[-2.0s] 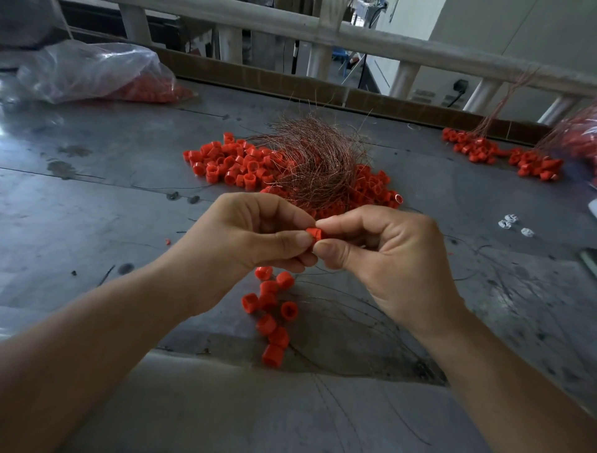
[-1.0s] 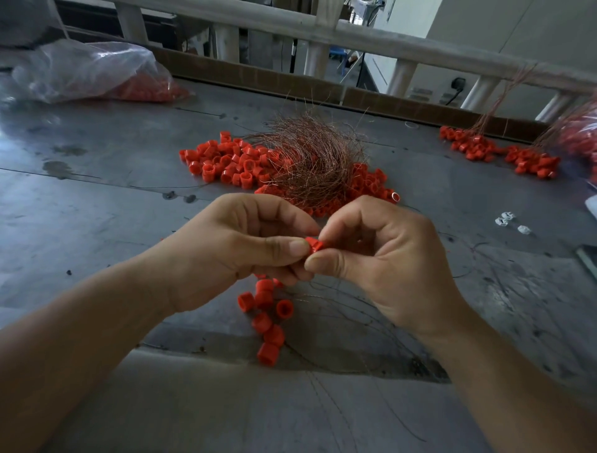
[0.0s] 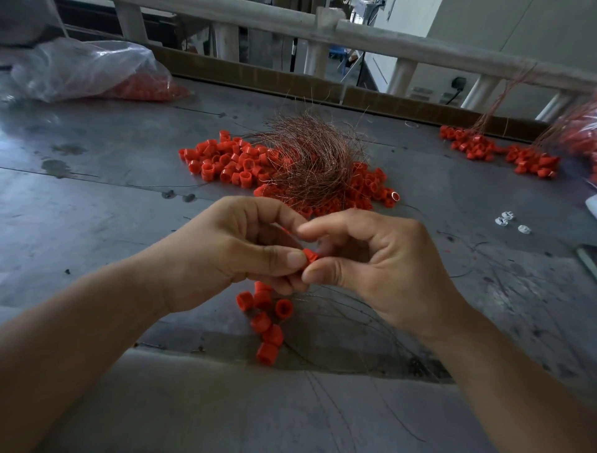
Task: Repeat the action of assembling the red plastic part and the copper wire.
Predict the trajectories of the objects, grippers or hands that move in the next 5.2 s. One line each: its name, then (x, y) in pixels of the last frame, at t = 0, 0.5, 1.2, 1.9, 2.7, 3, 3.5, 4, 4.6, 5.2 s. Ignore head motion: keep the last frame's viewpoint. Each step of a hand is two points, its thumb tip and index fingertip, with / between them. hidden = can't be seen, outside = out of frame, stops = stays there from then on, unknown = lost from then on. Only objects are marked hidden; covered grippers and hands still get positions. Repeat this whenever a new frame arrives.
red plastic cap: (310, 256) (312, 254) (314, 239) (315, 246) (293, 219) (283, 206) (296, 248) (295, 244) (262, 281) (265, 276)
thin copper wire: hidden hidden hidden hidden hidden (317, 238) (320, 248) (319, 247) (321, 265) (324, 284)
left hand: (319, 277)/(320, 249) (333, 280)/(335, 216) (306, 252)/(335, 224) (316, 255)/(326, 202) (324, 263)/(344, 202) (294, 199)/(319, 169) (261, 232)/(290, 214) (215, 181)/(231, 171) (237, 195)/(249, 156) (228, 195)/(238, 187)
right hand: (297, 270)/(290, 225) (302, 259)/(297, 256) (308, 253)/(314, 243) (291, 255)/(290, 242) (276, 273)/(287, 254) (312, 239)/(312, 234) (314, 258)/(312, 247) (301, 265)/(298, 235) (284, 317)/(256, 271) (347, 233)/(353, 239)

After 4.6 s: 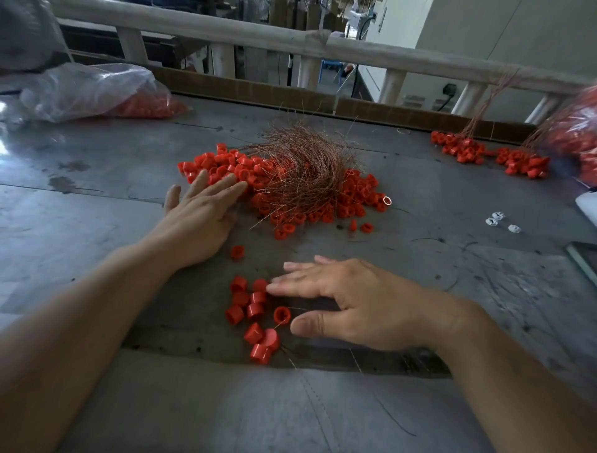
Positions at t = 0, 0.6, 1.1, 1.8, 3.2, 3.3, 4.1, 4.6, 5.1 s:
red plastic cap: (260, 286) (237, 289) stops
red plastic cap: hidden (225, 207) (292, 213) (287, 218) (295, 221) (294, 221) (295, 215) (303, 223) (306, 221)
thin copper wire: (317, 269) (320, 287) hidden hidden hidden hidden hidden hidden hidden
thin copper wire: hidden hidden hidden (340, 188) (383, 159) (351, 187) (333, 210) (322, 223) (326, 224)
left hand: (236, 204)/(246, 167) (227, 205)/(236, 197) (296, 214)/(310, 190) (301, 227)/(311, 207) (301, 245)/(319, 208) (302, 246)/(319, 212) (295, 237)/(309, 210) (298, 248)/(326, 203) (297, 237)/(329, 203)
right hand: (281, 319)/(254, 276) (340, 237)/(346, 242) (333, 217)/(331, 191) (367, 193)/(363, 192) (382, 165)/(392, 140) (347, 190)/(353, 171) (332, 212)/(336, 213) (318, 229)/(321, 232) (327, 229)/(325, 230)

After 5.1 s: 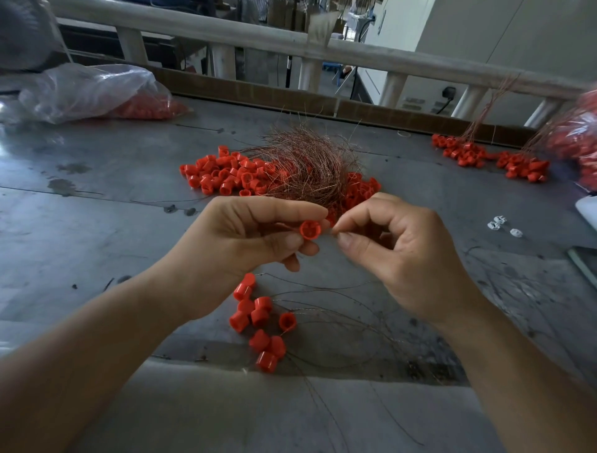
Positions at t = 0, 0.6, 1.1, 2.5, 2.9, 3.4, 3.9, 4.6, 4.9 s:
red plastic cap: (311, 230) (313, 241) (314, 246) (304, 238) (302, 239) (305, 244) stops
small red plastic insert: (354, 230) (354, 230) (354, 230) (312, 238) (315, 238) (310, 244) stops
thin copper wire: (329, 232) (330, 241) hidden (321, 279) (320, 281) (319, 285) stops
left hand: (301, 246)/(333, 211) (304, 259)/(330, 234) (302, 261)/(334, 241) (301, 255)/(317, 238) (300, 255)/(321, 238) (301, 259)/(318, 240) (300, 257)/(319, 239) (301, 253)/(320, 231) (305, 260)/(314, 239)
right hand: (331, 236)/(329, 238) (327, 242)/(324, 239) (363, 222)/(361, 211) (306, 249)/(301, 223) (307, 250)/(302, 222) (300, 256)/(298, 223) (298, 258)/(300, 226) (304, 249)/(305, 216) (306, 250)/(305, 219)

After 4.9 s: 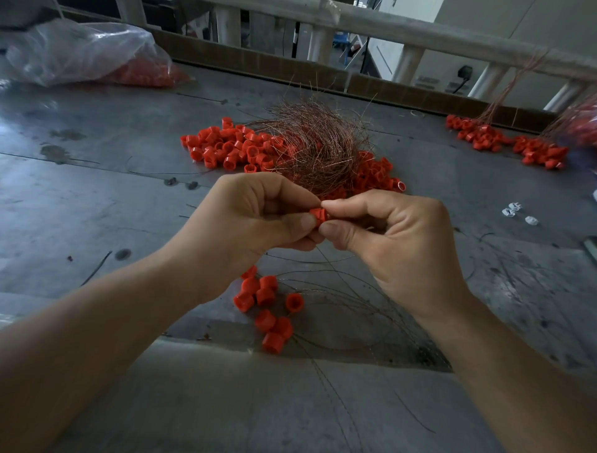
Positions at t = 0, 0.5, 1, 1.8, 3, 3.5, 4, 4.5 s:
red plastic cap: (317, 216) (321, 221) (325, 227) hidden (274, 285) stops
red plastic cap: hidden hidden hidden hidden hidden (230, 184) (254, 181) (285, 194)
thin copper wire: (329, 263) (334, 266) hidden hidden (342, 291) (342, 291) hidden hidden
left hand: (315, 231)/(325, 211) (317, 235)/(338, 223) (326, 242)/(332, 199) (331, 237)/(345, 198) (236, 179)/(249, 135) (232, 186)/(247, 166) (258, 180)/(266, 162) (289, 218)/(310, 183)
right hand: (316, 222)/(316, 189) (316, 227)/(319, 200) (309, 231)/(297, 204) (284, 251)/(295, 224) (336, 225)/(327, 233) (393, 158)/(390, 182) (384, 169)/(379, 174) (309, 205)/(324, 155)

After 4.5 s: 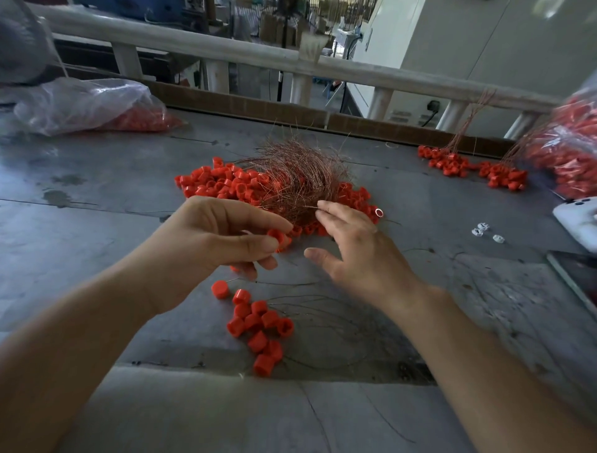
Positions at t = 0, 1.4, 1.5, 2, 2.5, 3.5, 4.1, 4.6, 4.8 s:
red plastic cap: (279, 240) (294, 268) (295, 271) (289, 245) (290, 239) (288, 235) (298, 233) (296, 237) (295, 238)
thin copper wire: (312, 207) hidden hidden (306, 236) (332, 225) (307, 238) (318, 237) (317, 240) (316, 242)
left hand: (283, 261)/(300, 229) (301, 296)/(322, 267) (299, 288)/(317, 270) (297, 276)/(310, 240) (286, 266)/(302, 239) (288, 261)/(303, 231) (283, 249)/(307, 223) (282, 253)/(308, 224) (284, 255)/(309, 231)
right hand: (301, 242)/(312, 196) (288, 249)/(287, 187) (302, 243)/(275, 209) (310, 233)/(301, 222) (332, 216)/(335, 222) (306, 239)/(303, 247) (319, 237)/(318, 250) stops

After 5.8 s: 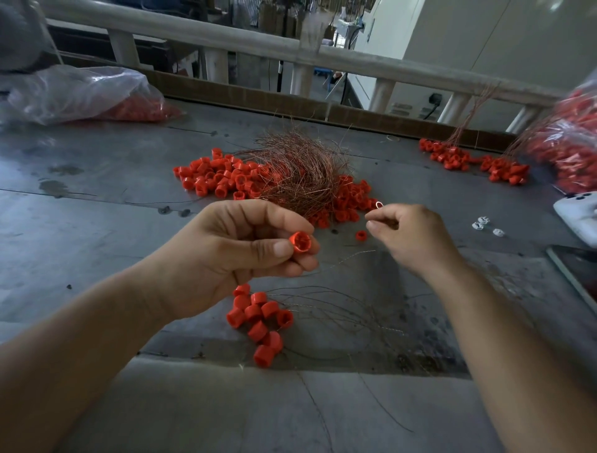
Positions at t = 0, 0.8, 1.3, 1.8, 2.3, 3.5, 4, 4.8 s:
red plastic cap: (300, 242) (292, 233) (291, 235) (295, 241) (299, 248) (305, 262) (285, 251) (255, 235)
small red plastic insert: (361, 235) (333, 217) (304, 230) (300, 240) (304, 248) hidden hidden hidden
thin copper wire: (359, 251) (333, 261) hidden hidden hidden hidden hidden hidden
left hand: (288, 254)/(313, 235) (283, 247)/(304, 232) (284, 249)/(304, 233) (291, 256)/(312, 234) (296, 263)/(317, 241) (311, 282)/(325, 215) (309, 273)/(333, 225) (246, 229)/(273, 215)
right hand: (365, 219)/(360, 216) (332, 235)/(325, 207) (299, 244)/(296, 217) (293, 250)/(292, 217) (294, 256)/(295, 235) (287, 264)/(293, 265) (271, 279)/(287, 275) (304, 253)/(305, 262)

